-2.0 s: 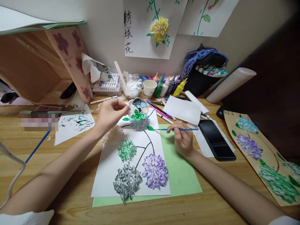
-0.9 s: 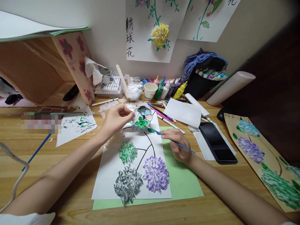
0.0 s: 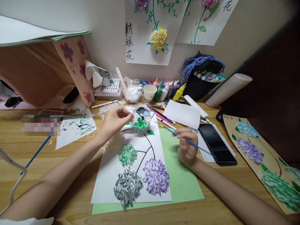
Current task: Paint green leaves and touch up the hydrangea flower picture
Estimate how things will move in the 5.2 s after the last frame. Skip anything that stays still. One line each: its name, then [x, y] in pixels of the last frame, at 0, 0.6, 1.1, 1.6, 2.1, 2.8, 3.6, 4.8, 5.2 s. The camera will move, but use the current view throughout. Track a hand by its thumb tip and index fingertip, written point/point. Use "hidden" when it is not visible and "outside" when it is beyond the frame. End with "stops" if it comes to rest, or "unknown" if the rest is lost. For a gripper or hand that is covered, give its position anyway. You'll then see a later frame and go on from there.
blue paintbrush: [187, 140] [179, 135] [178, 135] [178, 135] [179, 136] [174, 135] [178, 136] [178, 132] [168, 131]
small paint palette: [141, 118] [140, 117] [140, 116] [140, 116] [140, 116] [140, 117] [140, 117] [99, 123] [84, 139]
left hand: [134, 116]/[131, 117] [134, 116]/[130, 117] [133, 115]/[131, 117] [133, 115]/[131, 116] [133, 115]/[130, 116] [133, 115]/[130, 116] [133, 115]/[130, 117] [90, 124]/[88, 125] [72, 141]/[71, 142]
right hand: [181, 138]/[176, 137] [173, 132]/[166, 137] [172, 132]/[166, 137] [173, 133]/[167, 137] [173, 134]/[167, 137] [169, 134]/[164, 138] [173, 134]/[166, 137] [174, 136]/[169, 136] [159, 136]/[163, 135]

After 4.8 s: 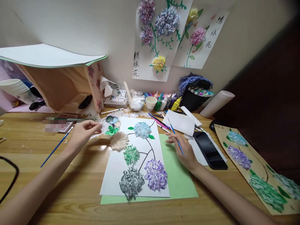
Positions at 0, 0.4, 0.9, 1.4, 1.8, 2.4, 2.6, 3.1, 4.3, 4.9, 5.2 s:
blue paintbrush: [175, 136] [167, 135] [165, 135] [158, 117] [141, 117] [132, 117] [130, 114] [149, 125] [167, 159] stops
small paint palette: [111, 126] [98, 137] [93, 136] [95, 136] [96, 138] [98, 138] [98, 138] [100, 137] [118, 134] stops
hydrangea picture on white paper: [137, 154] [136, 154] [133, 155] [144, 153] [143, 150] [139, 143] [137, 141] stops
left hand: [104, 125]/[101, 126] [89, 139]/[87, 140] [84, 138]/[82, 139] [85, 137]/[84, 139] [89, 139]/[86, 140] [91, 138]/[88, 141] [91, 138]/[88, 141] [93, 136]/[90, 140] [111, 135]/[107, 136] stops
right hand: [172, 139]/[167, 139] [159, 139]/[162, 139] [157, 141]/[162, 140] [154, 126]/[158, 122] [146, 123]/[145, 124] [134, 119]/[133, 123] [130, 117]/[128, 121] [147, 123]/[139, 126] [163, 160]/[156, 162] stops

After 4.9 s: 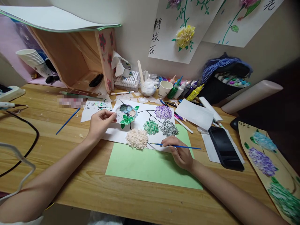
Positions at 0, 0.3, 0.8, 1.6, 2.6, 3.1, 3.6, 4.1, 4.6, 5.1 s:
blue paintbrush: [175, 146] [176, 146] [178, 145] [182, 142] [175, 143] [178, 141] [170, 140] [155, 131] [182, 136] [173, 137]
right hand: [171, 147]/[163, 147] [172, 146]/[164, 148] [172, 146]/[165, 148] [177, 142]/[171, 145] [171, 143]/[164, 145] [174, 141]/[168, 144] [163, 138]/[155, 136] [150, 131]/[141, 131] [179, 134]/[171, 137] [171, 136]/[165, 141]

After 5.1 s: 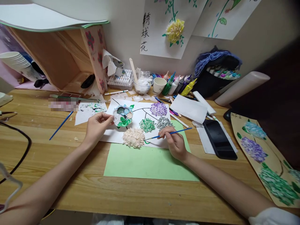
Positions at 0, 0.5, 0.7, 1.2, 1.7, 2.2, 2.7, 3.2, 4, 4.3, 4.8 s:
blue paintbrush: [169, 134] [170, 132] [172, 132] [174, 134] [177, 136] [176, 135] [174, 135] [170, 138] [175, 140] [158, 143] [174, 141]
small paint palette: [123, 117] [122, 116] [122, 116] [122, 115] [121, 116] [122, 115] [122, 115] [121, 115] [124, 118] [129, 119] [127, 118]
left hand: [115, 117]/[113, 118] [114, 117]/[112, 118] [114, 116]/[111, 117] [114, 116]/[111, 116] [113, 116]/[111, 116] [114, 115]/[111, 117] [114, 115]/[111, 117] [114, 116]/[111, 117] [116, 117]/[113, 120] [120, 120]/[118, 123] [118, 119]/[116, 121]
right hand: [166, 133]/[160, 138] [167, 132]/[162, 136] [169, 131]/[164, 136] [172, 133]/[166, 139] [173, 135]/[167, 140] [172, 134]/[167, 140] [171, 134]/[166, 140] [166, 138]/[160, 143] [167, 139]/[160, 138] [156, 144]/[147, 139] [169, 139]/[160, 140]

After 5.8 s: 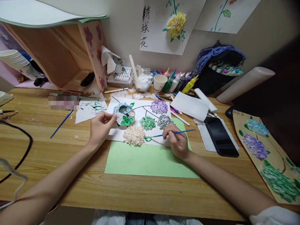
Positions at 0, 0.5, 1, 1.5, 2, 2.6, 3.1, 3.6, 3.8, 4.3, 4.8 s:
blue paintbrush: [172, 133] [172, 134] [173, 134] [172, 135] [172, 135] [165, 139] [160, 139] [175, 134] stops
right hand: [170, 132]/[164, 140] [170, 132]/[165, 140] [171, 132]/[166, 139] [170, 132]/[166, 141] [170, 133]/[166, 141] [162, 139]/[152, 136] [157, 139]/[147, 135] [173, 131]/[166, 139] stops

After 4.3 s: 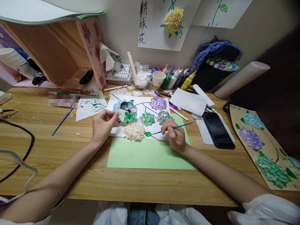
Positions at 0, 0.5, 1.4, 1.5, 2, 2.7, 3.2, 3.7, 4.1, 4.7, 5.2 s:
blue paintbrush: [172, 128] [173, 128] [173, 128] [175, 128] [161, 136] [182, 126] [174, 127] [173, 127] [173, 128] [172, 127] [176, 127]
right hand: [170, 127]/[164, 135] [171, 126]/[165, 134] [171, 126]/[166, 135] [173, 126]/[167, 134] [158, 136]/[149, 133] [175, 125]/[169, 128] [169, 127]/[164, 134] [169, 126]/[164, 133] [168, 127]/[163, 134] [167, 127]/[163, 133] [171, 125]/[167, 132]

